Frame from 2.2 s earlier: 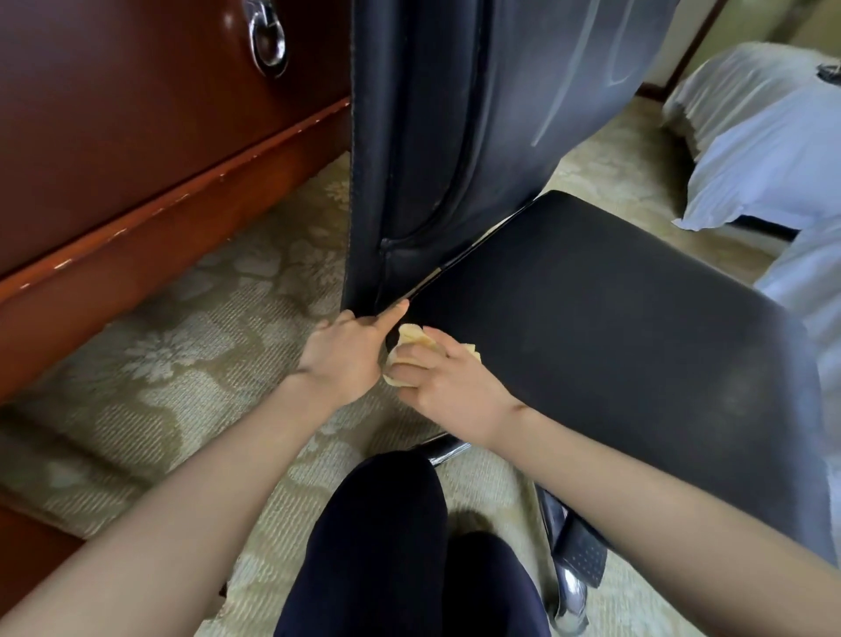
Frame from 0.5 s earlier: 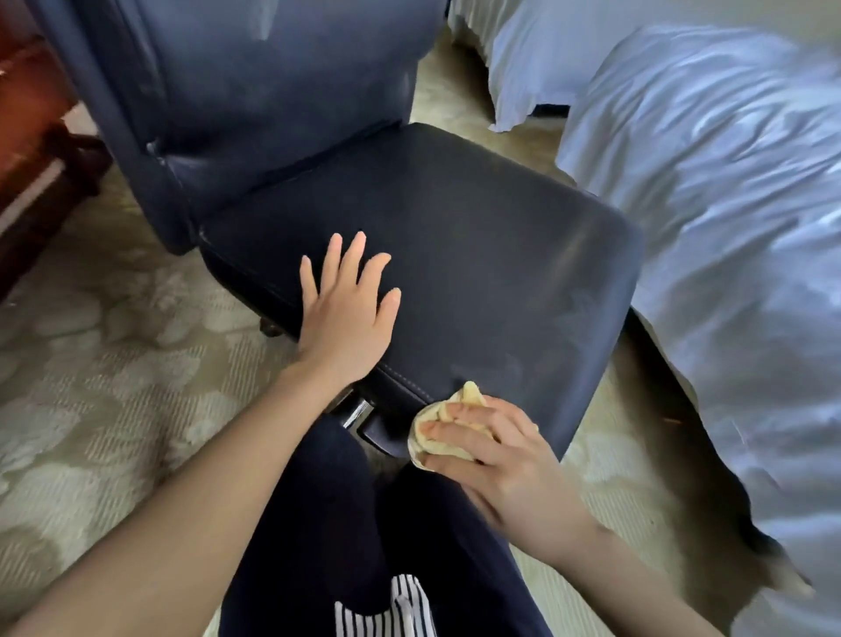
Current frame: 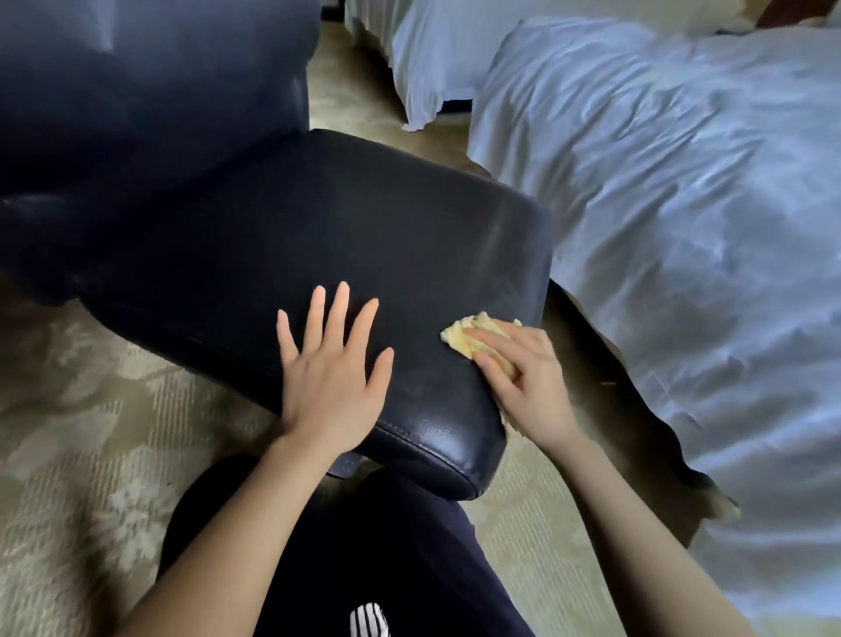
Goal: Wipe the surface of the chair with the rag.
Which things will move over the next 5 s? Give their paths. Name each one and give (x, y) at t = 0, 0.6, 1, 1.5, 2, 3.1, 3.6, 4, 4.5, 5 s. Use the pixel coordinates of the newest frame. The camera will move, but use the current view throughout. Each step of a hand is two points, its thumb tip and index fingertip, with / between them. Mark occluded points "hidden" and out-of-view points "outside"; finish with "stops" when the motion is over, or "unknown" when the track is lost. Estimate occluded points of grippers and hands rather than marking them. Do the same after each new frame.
yellow rag: (473, 336) (482, 283) (390, 422) (506, 283) (497, 293) (517, 286) (511, 280) (448, 459) (501, 295) (538, 226)
black leather swivel chair: (263, 204) (258, 203) (273, 198) (286, 202) (281, 196) (324, 185) (343, 184) (370, 197) (387, 201) (384, 196)
left hand: (383, 347)/(367, 298) (378, 339)/(361, 298) (340, 340)/(342, 294) (283, 332)/(310, 299) (420, 418)/(383, 319) (246, 453)/(282, 337) (269, 382)/(257, 299) (425, 359)/(411, 290) (397, 364)/(381, 309) (396, 361)/(384, 312)
right hand: (479, 352)/(469, 330) (486, 300)/(478, 280) (398, 446)/(381, 428) (509, 293)/(505, 277) (499, 306)/(496, 289) (521, 296)/(509, 279) (521, 285)/(511, 266) (461, 480)/(432, 464) (512, 311)/(503, 284) (540, 238)/(534, 224)

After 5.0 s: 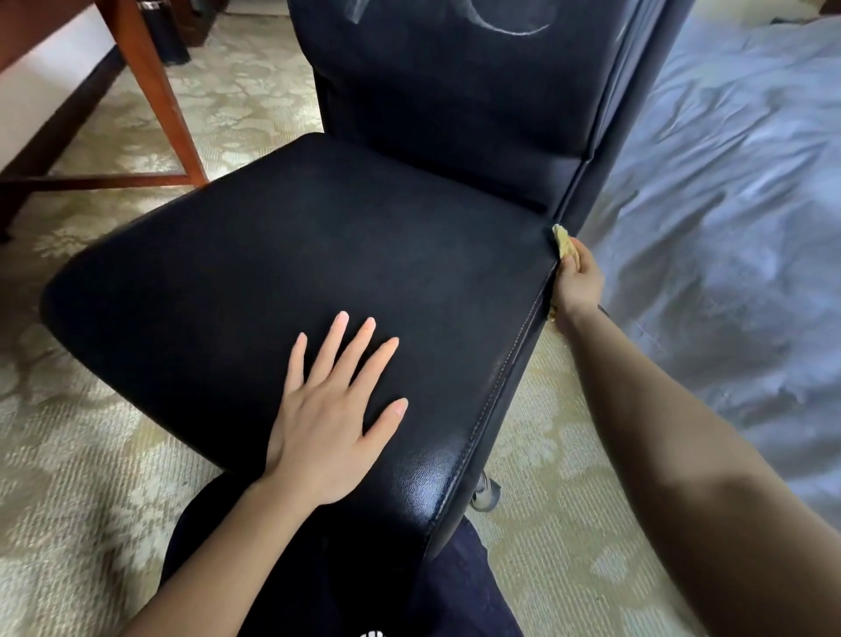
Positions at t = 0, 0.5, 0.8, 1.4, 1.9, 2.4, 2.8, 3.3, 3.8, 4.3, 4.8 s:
yellow rag: (562, 244) (527, 340) (490, 418) (464, 561) (674, 166) hidden outside outside outside outside outside
black leather swivel chair: (401, 210) (403, 210) (411, 212) (376, 240) (426, 196) (426, 196) (447, 157) (429, 156) (360, 153) (282, 149) (174, 158)
left hand: (400, 394)/(392, 338) (411, 384)/(399, 333) (399, 388)/(391, 329) (395, 407)/(385, 354) (474, 195)/(436, 174) unknown
right hand: (564, 257)/(559, 241) (531, 370)/(529, 332) (485, 457)/(489, 413) (478, 579)/(460, 538) (683, 166)/(640, 129) unknown

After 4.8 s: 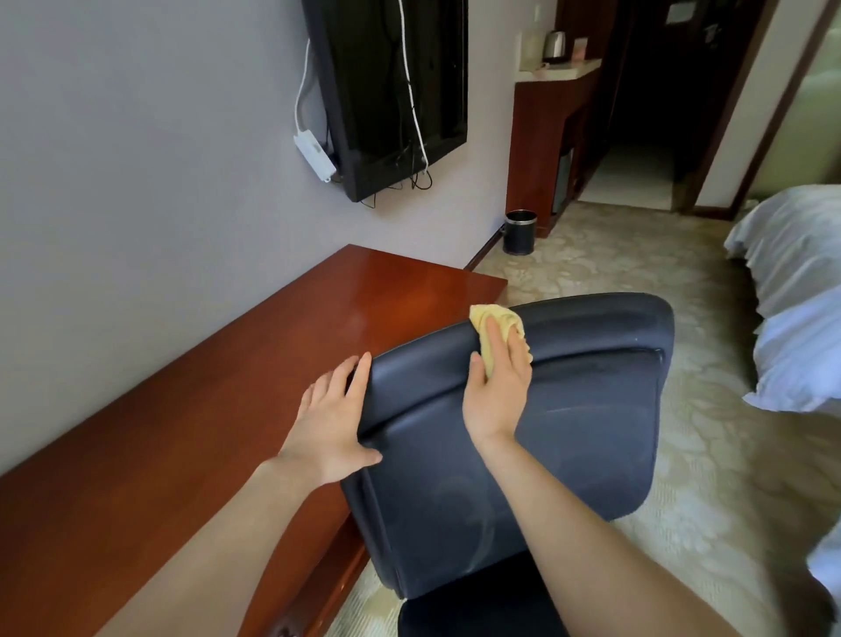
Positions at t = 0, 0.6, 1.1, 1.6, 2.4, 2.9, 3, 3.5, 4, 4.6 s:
yellow rag: (497, 328) (361, 422) outside outside (281, 557) (249, 540) outside outside (274, 566) outside
black leather swivel chair: (473, 499) (452, 575) outside outside outside outside outside outside outside outside
left hand: (382, 448)/(364, 343) (296, 596)/(244, 463) outside unknown
right hand: (478, 354)/(491, 315) (364, 469)/(345, 415) outside outside (306, 570)/(284, 520) (282, 562)/(254, 526) outside outside (307, 575)/(263, 537) outside

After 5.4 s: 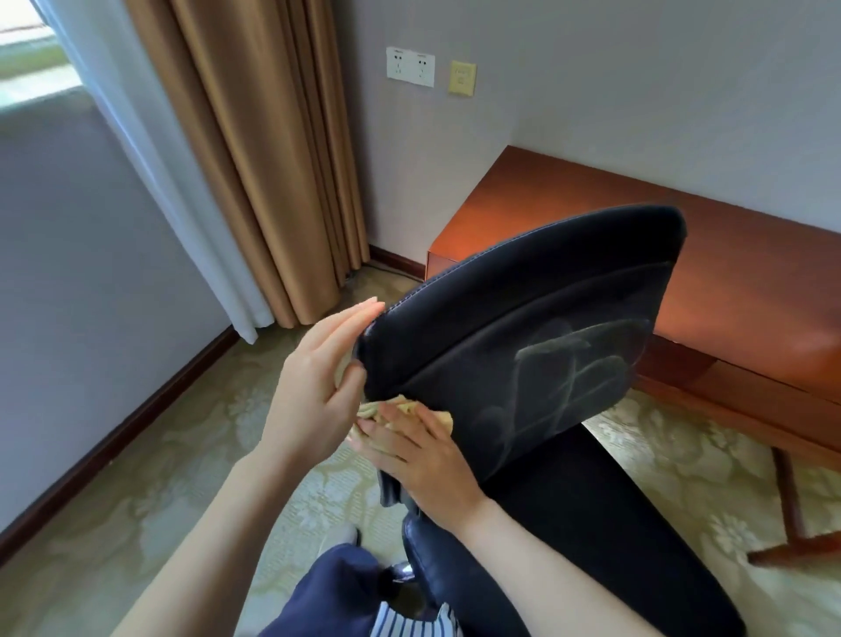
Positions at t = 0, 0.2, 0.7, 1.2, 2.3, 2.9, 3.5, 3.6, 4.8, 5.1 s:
yellow rag: (401, 415) (452, 374) (632, 280) (489, 336) (615, 278) (418, 397) (538, 338) (565, 317) (496, 386) (490, 394)
black leather swivel chair: (532, 420) (548, 427) (550, 422) (547, 408) (531, 423) (541, 429) (520, 442) (525, 430) (564, 413) (572, 417)
left hand: (346, 362)/(377, 301) (408, 364)/(432, 284) (424, 402)/(445, 305) (424, 391)/(446, 300) (360, 411)/(410, 324) (344, 413)/(396, 332) (470, 405)/(495, 346) (485, 400)/(499, 343) (482, 381)/(507, 330) (481, 388)/(510, 335)
right hand: (389, 445)/(355, 429) (451, 401)/(433, 369) (637, 296)/(645, 273) (469, 359)/(480, 330) (613, 300)/(624, 277) (407, 414)/(399, 390) (530, 360)/(540, 324) (561, 339)/(575, 306) (477, 397)/(496, 369) (477, 404)/(479, 382)

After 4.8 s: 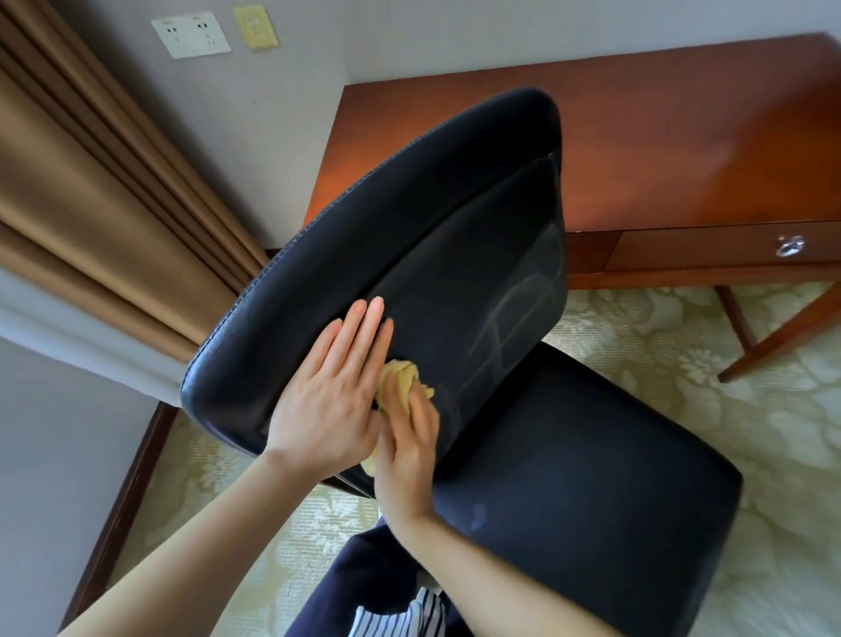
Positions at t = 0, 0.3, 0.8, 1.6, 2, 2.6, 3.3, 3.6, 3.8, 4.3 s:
yellow rag: (397, 386) (399, 393) (512, 248) (536, 287) (422, 347) (520, 248) (527, 280) (476, 350) (453, 403) (391, 503)
black leather swivel chair: (473, 387) (483, 388) (465, 362) (456, 352) (482, 349) (460, 355) (456, 357) (442, 355) (448, 374) (419, 451)
left hand: (371, 395)/(379, 322) (374, 403)/(384, 327) (373, 390)/(391, 312) (374, 384)/(394, 305) (380, 381)/(394, 308) (377, 383)/(400, 307) (374, 381)/(395, 302) (371, 394)/(387, 320) (341, 478)/(348, 402) (211, 530)/(197, 427)
right hand: (382, 407)/(389, 367) (389, 410)/(381, 387) (510, 272)/(519, 235) (526, 312)/(546, 283) (403, 374)/(421, 339) (517, 276)/(527, 238) (521, 302)/(542, 272) (471, 365)/(497, 327) (455, 411)/(479, 373) (406, 483)/(404, 467)

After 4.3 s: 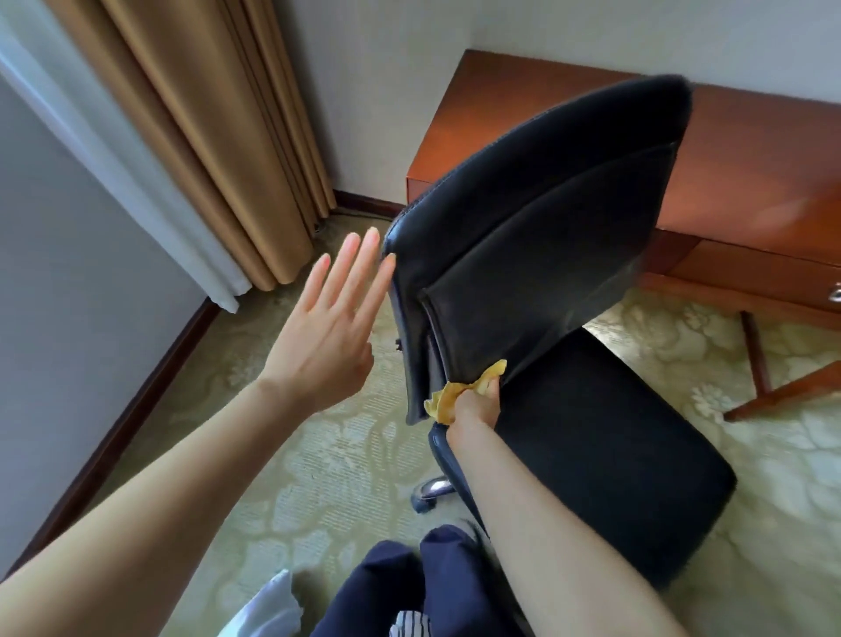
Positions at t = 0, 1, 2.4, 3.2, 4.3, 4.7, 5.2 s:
yellow rag: (460, 394) (433, 354) (489, 352) (583, 388) outside (769, 293) (641, 205)
black leather swivel chair: (545, 322) (540, 326) (543, 317) (514, 329) stops
left hand: (359, 344)/(384, 254) (367, 316)/(371, 217) (422, 366)/(451, 310) (584, 374)/(582, 357) outside/(836, 410) (783, 318)/(739, 304) (709, 330)/(660, 318)
right hand: (480, 379)/(474, 370) (453, 390)/(426, 352) (481, 363)/(489, 345) (588, 392)/(571, 353) outside/(838, 399) (773, 299)/(756, 281) (650, 193)/(643, 193)

